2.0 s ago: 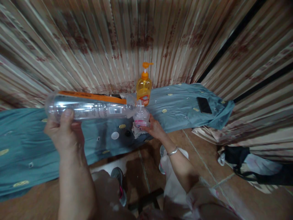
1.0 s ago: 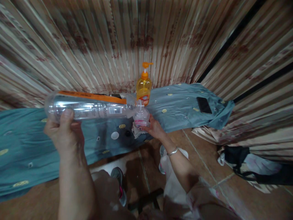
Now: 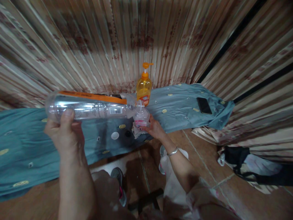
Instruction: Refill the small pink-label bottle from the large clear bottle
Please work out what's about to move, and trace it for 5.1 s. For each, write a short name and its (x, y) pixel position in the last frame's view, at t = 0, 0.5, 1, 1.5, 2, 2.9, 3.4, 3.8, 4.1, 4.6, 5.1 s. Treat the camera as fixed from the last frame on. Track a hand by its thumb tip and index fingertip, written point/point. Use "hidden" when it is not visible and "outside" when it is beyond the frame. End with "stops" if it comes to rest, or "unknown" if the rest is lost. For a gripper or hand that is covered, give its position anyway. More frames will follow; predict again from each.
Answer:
left hand: (77, 111)/(75, 106) (76, 111)/(74, 107) (77, 111)/(70, 106) (77, 111)/(69, 105) (77, 112)/(72, 108) (77, 110)/(73, 103) (78, 110)/(70, 103) (79, 110)/(70, 100) (78, 109)/(67, 97) (80, 108)/(59, 95) (80, 111)/(62, 98)

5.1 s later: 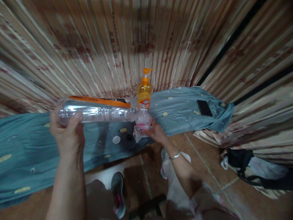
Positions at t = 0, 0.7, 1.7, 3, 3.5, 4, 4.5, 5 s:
left hand: (85, 116)/(68, 104) (85, 116)/(67, 104) (85, 115)/(71, 104) (85, 115)/(74, 103) (86, 116)/(76, 108) stops

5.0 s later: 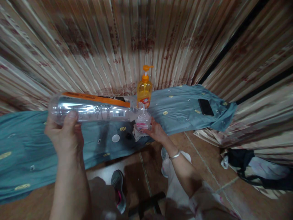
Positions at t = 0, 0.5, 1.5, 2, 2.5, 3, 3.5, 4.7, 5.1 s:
left hand: (81, 114)/(73, 107) (77, 114)/(73, 111) (76, 116)/(70, 105) stops

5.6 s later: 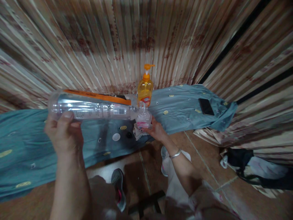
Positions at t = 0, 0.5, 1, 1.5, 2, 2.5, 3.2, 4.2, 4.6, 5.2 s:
left hand: (76, 115)/(67, 103) (76, 113)/(69, 103) (77, 114)/(70, 106) (77, 114)/(72, 111) (76, 114)/(70, 109) (77, 114)/(71, 106) (76, 114)/(69, 104) (76, 115)/(68, 101) (77, 115)/(69, 106) (76, 115)/(72, 112)

